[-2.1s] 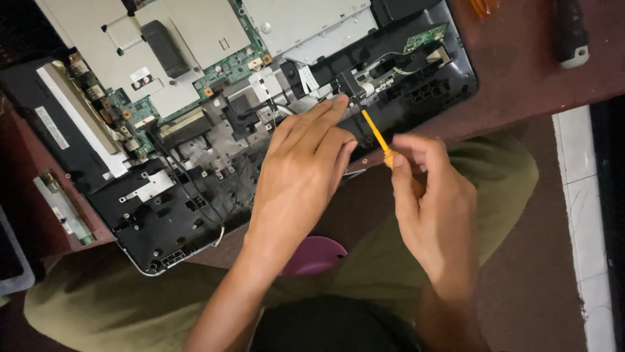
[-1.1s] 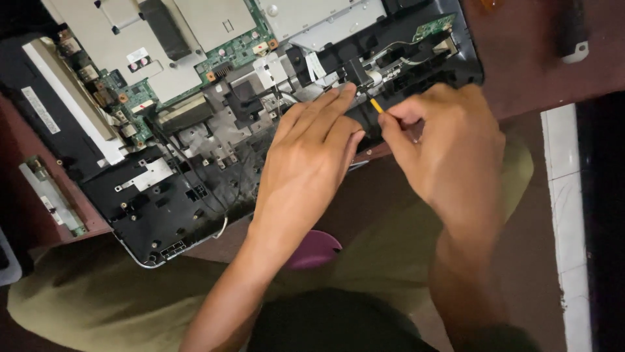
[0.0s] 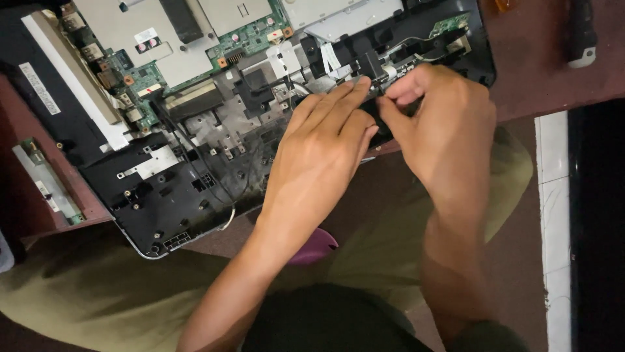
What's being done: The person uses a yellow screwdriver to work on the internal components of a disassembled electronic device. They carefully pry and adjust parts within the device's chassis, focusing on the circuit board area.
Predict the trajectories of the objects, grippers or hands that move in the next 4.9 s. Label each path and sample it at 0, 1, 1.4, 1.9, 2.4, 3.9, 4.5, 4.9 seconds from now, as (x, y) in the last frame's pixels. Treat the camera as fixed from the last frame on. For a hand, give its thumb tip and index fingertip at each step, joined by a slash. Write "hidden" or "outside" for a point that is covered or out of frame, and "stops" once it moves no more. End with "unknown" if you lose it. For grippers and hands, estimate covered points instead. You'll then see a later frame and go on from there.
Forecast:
yellow screwdriver: hidden hidden hidden hidden hidden (424, 155) (412, 141) (407, 132)
right hand: (385, 97)/(393, 100) (387, 99)/(384, 90) (395, 96)/(385, 81) (388, 98)/(399, 98) (392, 97)/(407, 90) (424, 170)/(417, 139) (408, 150)/(404, 119) (416, 139)/(404, 114)

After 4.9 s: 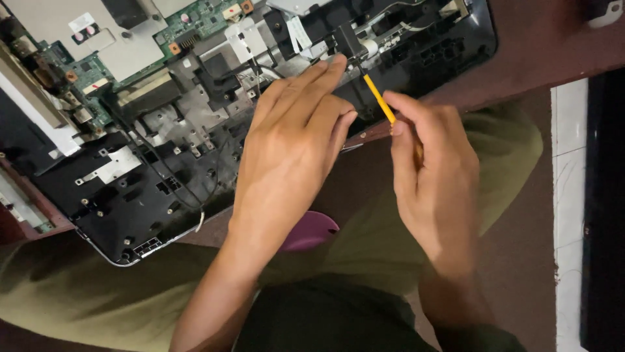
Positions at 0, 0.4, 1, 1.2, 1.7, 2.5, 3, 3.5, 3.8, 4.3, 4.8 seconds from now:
yellow screwdriver: (391, 117) (400, 117) (399, 111) (390, 109) (392, 115) (390, 120) (417, 161) (425, 232) (414, 225) (378, 155) (365, 155)
left hand: (350, 109)/(338, 121) (355, 108)/(344, 118) (351, 107)/(342, 120) (350, 106)/(341, 116) (349, 108)/(340, 117) (351, 106)/(342, 116) (353, 112)/(345, 112) (366, 220)/(383, 195) (362, 209)/(369, 200) (306, 152)/(303, 143) (289, 123)/(296, 114)
right hand: (401, 125)/(388, 95) (379, 125)/(404, 94) (389, 116)/(399, 106) (391, 117)/(394, 108) (397, 124)/(396, 110) (397, 133)/(386, 108) (437, 171)/(419, 155) (453, 234)/(419, 223) (435, 221)/(407, 211) (381, 180)/(370, 138) (378, 181)/(378, 154)

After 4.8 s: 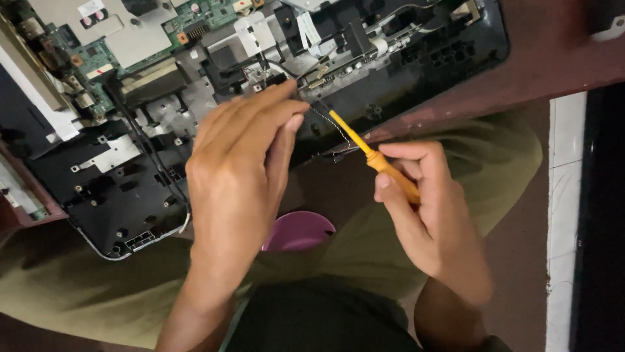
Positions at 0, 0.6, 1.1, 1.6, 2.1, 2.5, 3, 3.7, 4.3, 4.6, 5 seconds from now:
yellow screwdriver: (371, 154) (365, 138) (359, 137) (359, 137) (355, 140) (358, 140) (352, 136) stops
left hand: (296, 114)/(303, 106) (291, 98)/(300, 92) (291, 99)/(300, 90) (294, 101)/(301, 95) (305, 111)/(303, 108) (302, 109)/(302, 107) (293, 108)/(293, 101) (294, 110)/(296, 103) (305, 111)/(307, 116) stops
right hand: (383, 181)/(384, 154) (374, 157)/(380, 142) (365, 154)/(374, 141) (371, 151)/(375, 141) (366, 149)/(377, 150) (346, 154)/(378, 144) (374, 146)/(370, 141) (344, 152)/(368, 148) (348, 147)/(361, 148) (361, 148)/(367, 121) (357, 155)/(362, 133)

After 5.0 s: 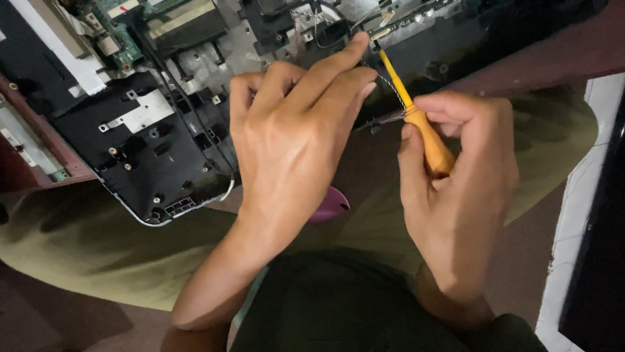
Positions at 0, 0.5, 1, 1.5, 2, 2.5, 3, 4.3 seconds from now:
left hand: (365, 72)/(365, 74) (362, 71)/(364, 67) (359, 67)/(359, 70) (359, 69)/(361, 67) (359, 70)/(361, 67) (360, 69)/(362, 67) (362, 71)/(362, 68) (392, 98)/(387, 103)
right hand: (416, 127)/(427, 102) (432, 117)/(445, 88) (430, 112)/(449, 87) (411, 108)/(515, 38) (420, 108)/(481, 55) (401, 117)/(418, 86) (423, 124)/(432, 103) (444, 163)/(443, 151)

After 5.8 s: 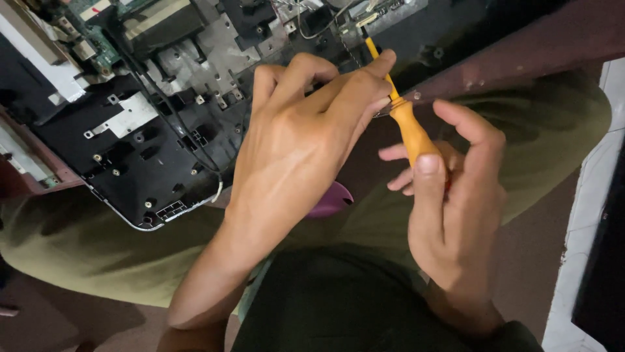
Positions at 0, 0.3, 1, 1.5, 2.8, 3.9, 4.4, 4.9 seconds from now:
left hand: (384, 99)/(384, 69) (386, 98)/(377, 91) (385, 104)/(374, 103) (384, 107)/(374, 105) (377, 104)/(369, 102) (379, 99)/(383, 65) (379, 99)/(384, 65) (377, 99)/(382, 75)
right hand: (430, 148)/(438, 110) (413, 145)/(455, 99) (413, 148)/(448, 93) (409, 138)/(507, 73) (418, 153)/(461, 107) (411, 153)/(452, 108) (418, 151)/(456, 105) (423, 147)/(450, 100)

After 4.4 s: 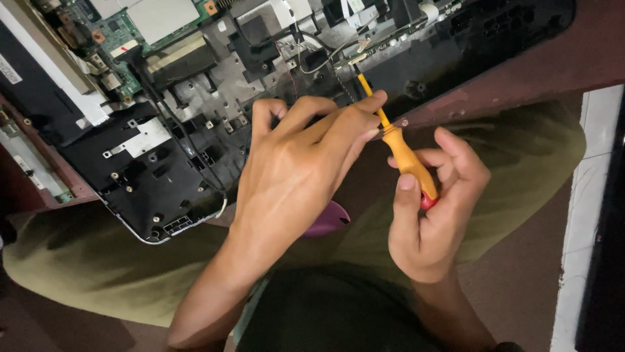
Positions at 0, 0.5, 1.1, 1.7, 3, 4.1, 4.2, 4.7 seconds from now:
left hand: (372, 131)/(375, 103) (370, 131)/(374, 111) (371, 130)/(373, 105) (374, 134)/(368, 134) (376, 133)/(377, 124) (375, 131)/(380, 105) (373, 129)/(379, 106) (378, 133)/(384, 113)
right hand: (408, 177)/(440, 137) (412, 173)/(435, 132) (433, 186)/(441, 142) (393, 166)/(441, 129) (407, 163)/(442, 120) (413, 164)/(433, 125) (408, 167)/(432, 126) (405, 159)/(428, 125)

